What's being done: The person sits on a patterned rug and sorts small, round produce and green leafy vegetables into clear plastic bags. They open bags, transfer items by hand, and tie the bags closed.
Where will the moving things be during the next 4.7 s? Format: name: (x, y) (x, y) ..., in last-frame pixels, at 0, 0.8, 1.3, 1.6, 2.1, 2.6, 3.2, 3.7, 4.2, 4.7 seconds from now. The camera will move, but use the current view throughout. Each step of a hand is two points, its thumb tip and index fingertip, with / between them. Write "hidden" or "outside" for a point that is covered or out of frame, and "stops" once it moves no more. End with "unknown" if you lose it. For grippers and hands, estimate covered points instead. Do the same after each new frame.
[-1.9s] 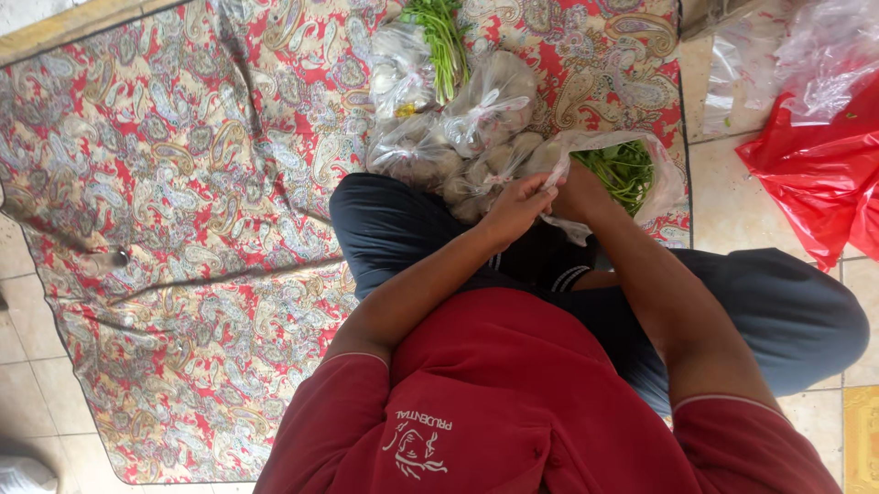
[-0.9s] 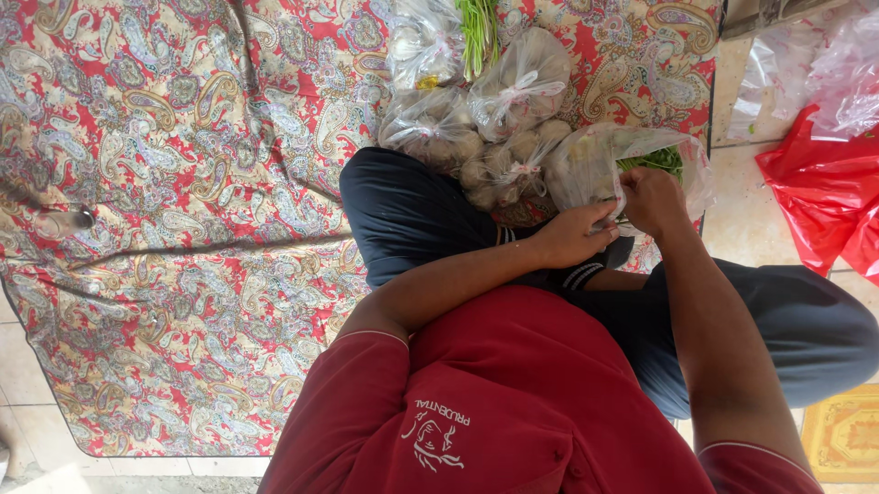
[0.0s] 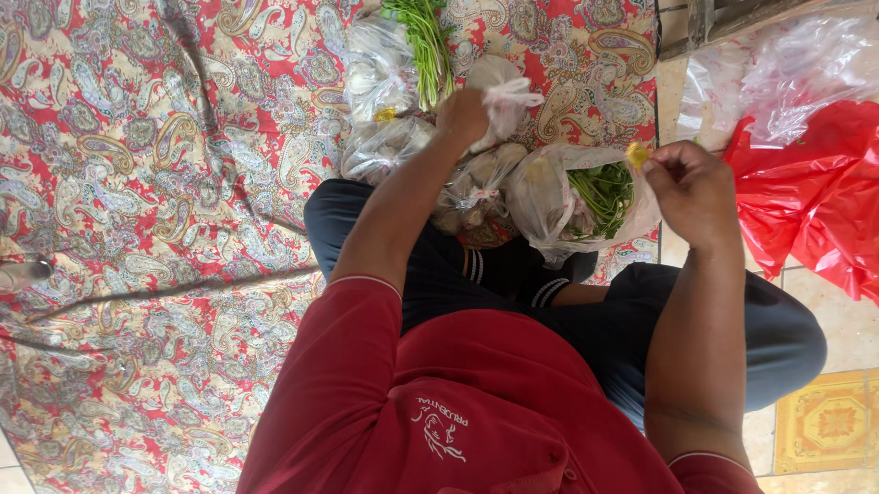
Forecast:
clear plastic bag of leafy greens: (580, 199) (580, 199) (580, 199) (580, 199) (580, 199) (582, 174) (582, 180) (583, 174) (618, 162) (585, 171)
large knotted bag of round produce: (497, 99) (510, 74) stops
knotted bag of brownish round produce: (385, 148) (411, 155) (398, 149) stops
small yellow tag: (637, 155) (600, 151) (492, 159) (473, 171) (446, 189) stops
left hand: (484, 102)/(483, 98) (386, 163)/(372, 137) (417, 204)/(405, 191) (373, 185)/(355, 180) (469, 195)/(465, 170) (553, 175)/(554, 170) (556, 187)/(562, 154) (555, 175)/(541, 137) (641, 230)/(640, 227) (600, 172)/(610, 165)
right hand: (647, 162)/(652, 162) (606, 160)/(610, 158) (492, 168)/(495, 162) (466, 187)/(466, 183) (600, 212)/(614, 182) (659, 165)/(667, 152) (629, 179)/(641, 170) (658, 157)/(658, 168) (677, 155)/(679, 120) (635, 127)/(624, 116)

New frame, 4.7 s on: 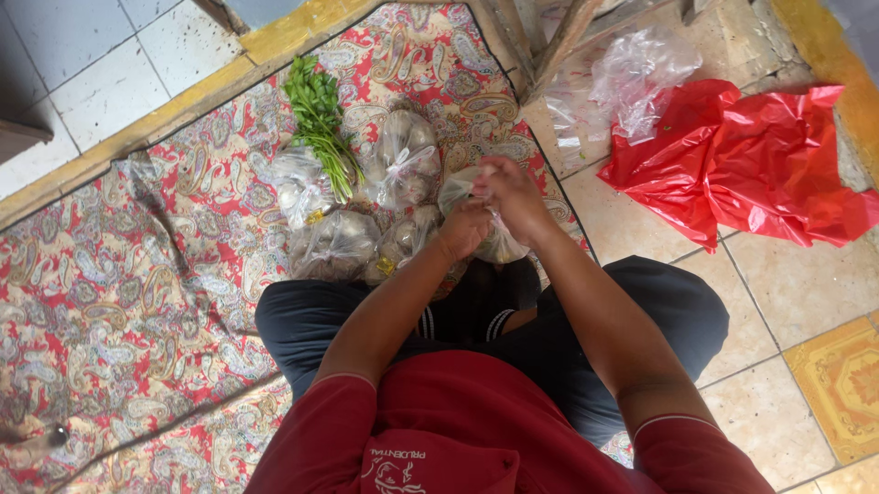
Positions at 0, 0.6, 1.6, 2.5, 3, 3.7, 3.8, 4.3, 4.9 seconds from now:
clear plastic bag of leafy greens: (483, 215) (474, 205) (482, 209) (482, 207) (483, 221) (494, 194) stops
left hand: (494, 213)/(499, 205) (469, 172)/(471, 170) (472, 215)/(470, 201) (477, 231)/(474, 229) (467, 236)/(464, 234) (510, 197)/(511, 205) (510, 190)/(507, 200) (472, 170)/(483, 187) (502, 192)/(496, 162)
right hand: (488, 172)/(481, 166) (482, 194)/(479, 185) (494, 214)/(496, 211) (487, 224)/(496, 213) (499, 225)/(501, 216) (508, 198)/(501, 197) stops

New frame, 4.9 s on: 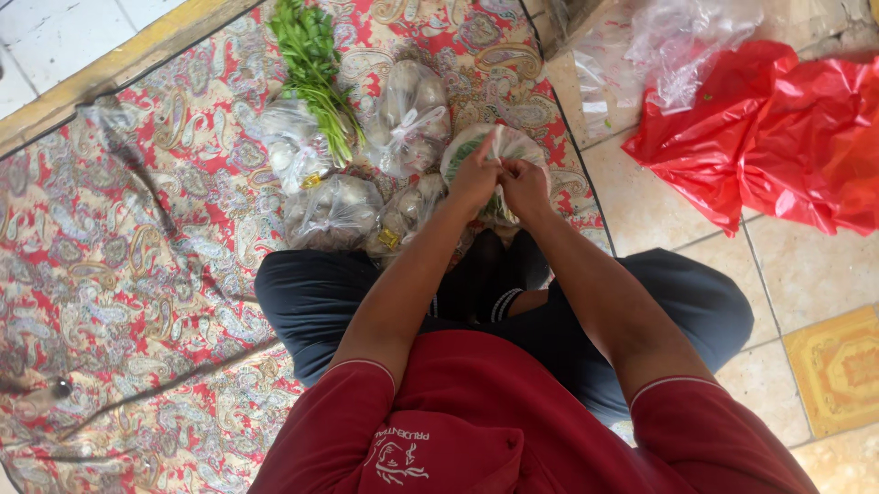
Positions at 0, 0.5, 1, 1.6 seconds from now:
left hand: (497, 168)/(492, 133) (491, 182)/(502, 153) (495, 181)/(498, 168) (498, 182)/(502, 175)
right hand: (497, 172)/(498, 173) (499, 175)/(496, 178) (518, 183)/(522, 175) (517, 183)/(525, 171)

